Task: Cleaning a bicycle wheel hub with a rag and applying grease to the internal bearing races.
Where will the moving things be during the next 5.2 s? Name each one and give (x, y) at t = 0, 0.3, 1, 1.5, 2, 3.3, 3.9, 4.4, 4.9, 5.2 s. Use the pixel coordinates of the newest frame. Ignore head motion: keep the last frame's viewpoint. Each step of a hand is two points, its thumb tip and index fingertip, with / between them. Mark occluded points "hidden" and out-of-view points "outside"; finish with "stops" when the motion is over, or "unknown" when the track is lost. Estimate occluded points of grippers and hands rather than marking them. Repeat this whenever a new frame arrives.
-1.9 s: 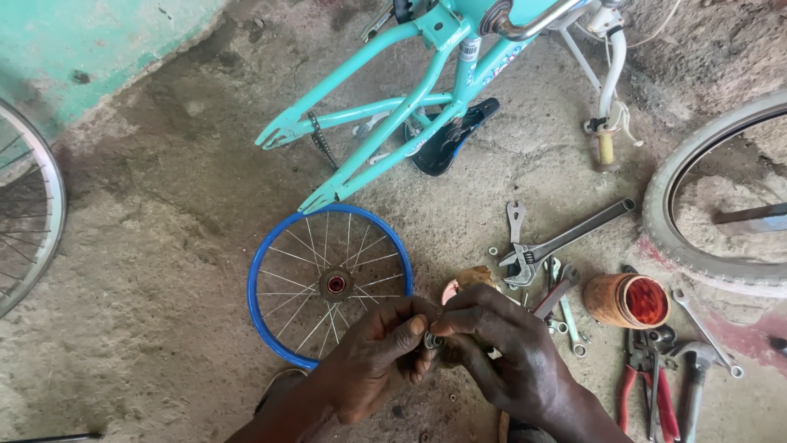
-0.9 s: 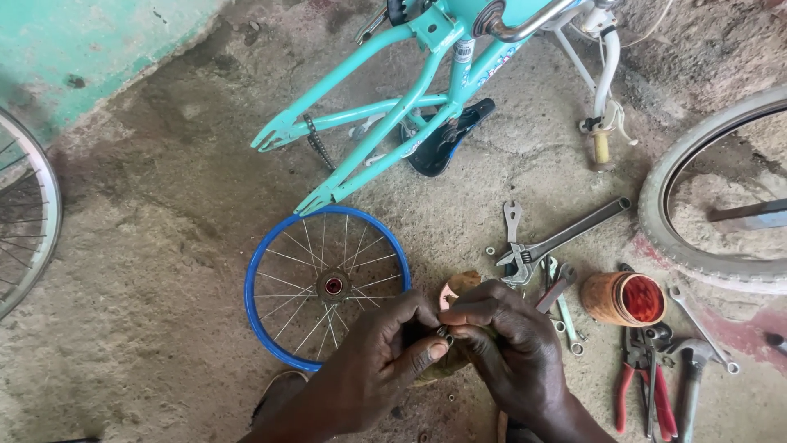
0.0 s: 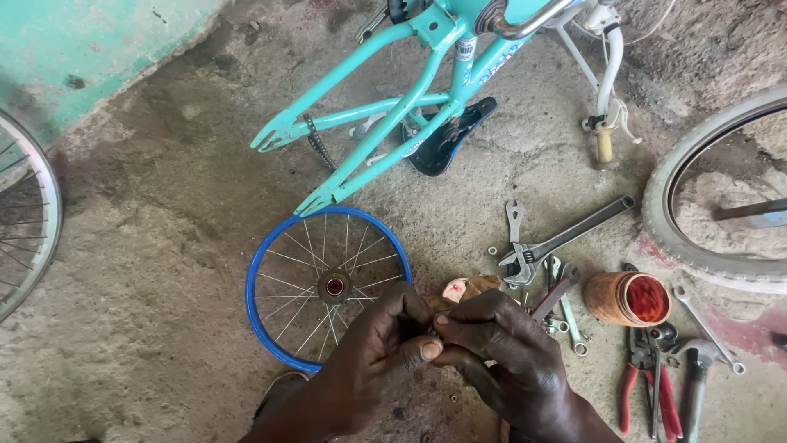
small metal hub cone nut: (434, 332) (432, 329) hidden hidden (439, 350) (433, 324) (427, 313) (437, 330) (447, 338) (442, 338)
dirty yellow-brown rag: (470, 295) (470, 331) (469, 301) (439, 357) (454, 331) (439, 362) (454, 355) (460, 317) (438, 297) (450, 325)
left hand: (436, 349)/(427, 337) (440, 350)/(425, 332) (430, 331)/(422, 332) (426, 342)/(435, 331) (431, 358)/(432, 352) (431, 346)/(426, 322) (424, 332)/(427, 306) (432, 351)/(426, 319) (442, 364)/(436, 339) (433, 360)/(429, 334)
right hand: (435, 360)/(439, 330) (434, 352)/(449, 328) (433, 349)/(442, 332) (450, 354)/(441, 333) (448, 349)/(448, 337) (443, 347)/(454, 327) (481, 325)/(474, 310) (497, 309)/(515, 302) (507, 328)/(487, 306) (464, 336)/(462, 323)

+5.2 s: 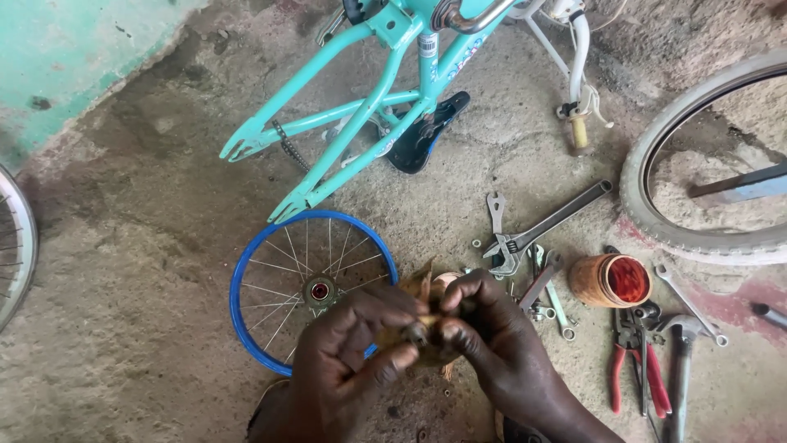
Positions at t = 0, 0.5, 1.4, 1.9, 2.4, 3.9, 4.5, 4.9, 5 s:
dirty yellow-brown rag: (430, 320) (444, 347) (440, 336) (442, 284) (449, 301) (433, 290) (440, 297) (448, 302) (449, 301)
left hand: (409, 356)/(402, 330) (410, 338)/(413, 308) (422, 351)/(417, 345) (417, 345)/(418, 328) (418, 349)/(411, 325) (410, 345)/(420, 330) (418, 357)/(407, 342) stops
right hand: (445, 330)/(443, 317) (451, 331)/(447, 316) (428, 345)/(437, 338) (416, 351)/(421, 329) (416, 344)/(436, 330) (417, 358)/(420, 331) (414, 356)/(427, 340) (420, 355)/(435, 337) (421, 357)/(435, 336)

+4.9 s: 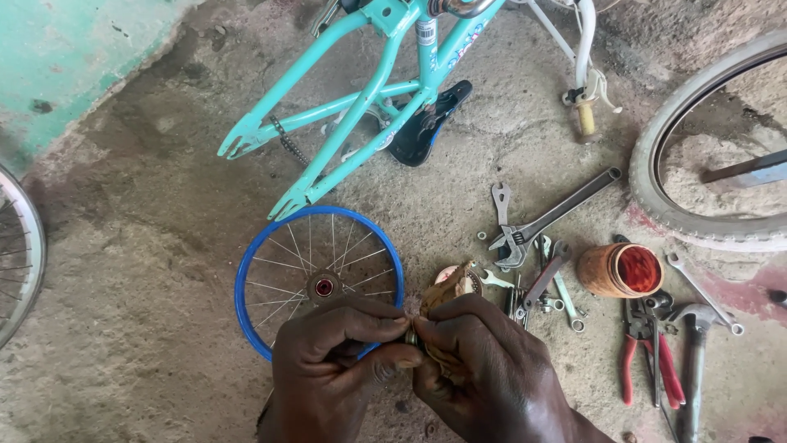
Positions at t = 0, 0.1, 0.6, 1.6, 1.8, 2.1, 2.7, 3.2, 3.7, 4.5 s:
small metal hub cone nut: (412, 337) (412, 337) (413, 333) (414, 325) (409, 318) (411, 318) (415, 317) (419, 317) (420, 320) (429, 340)
dirty yellow-brown rag: (443, 302) (444, 301) (437, 292) (448, 309) (446, 311) (436, 293) (443, 286) (453, 285) (427, 352) (445, 347)
left hand: (415, 358)/(400, 339) (415, 359)/(400, 339) (413, 345)/(414, 327) (417, 346)/(402, 330) (412, 346)/(400, 325) (413, 347)/(412, 320) (413, 342)/(414, 319) (414, 336)/(413, 315) (417, 341)/(410, 322) (421, 358)/(415, 342)
right hand: (415, 356)/(429, 338) (417, 358)/(430, 337) (417, 355)/(424, 331) (423, 347)/(433, 325) (413, 356)/(428, 318) (423, 343)/(427, 328) (419, 343)/(419, 321) (426, 337)/(435, 315) (441, 355)/(432, 325) (442, 368)/(433, 351)

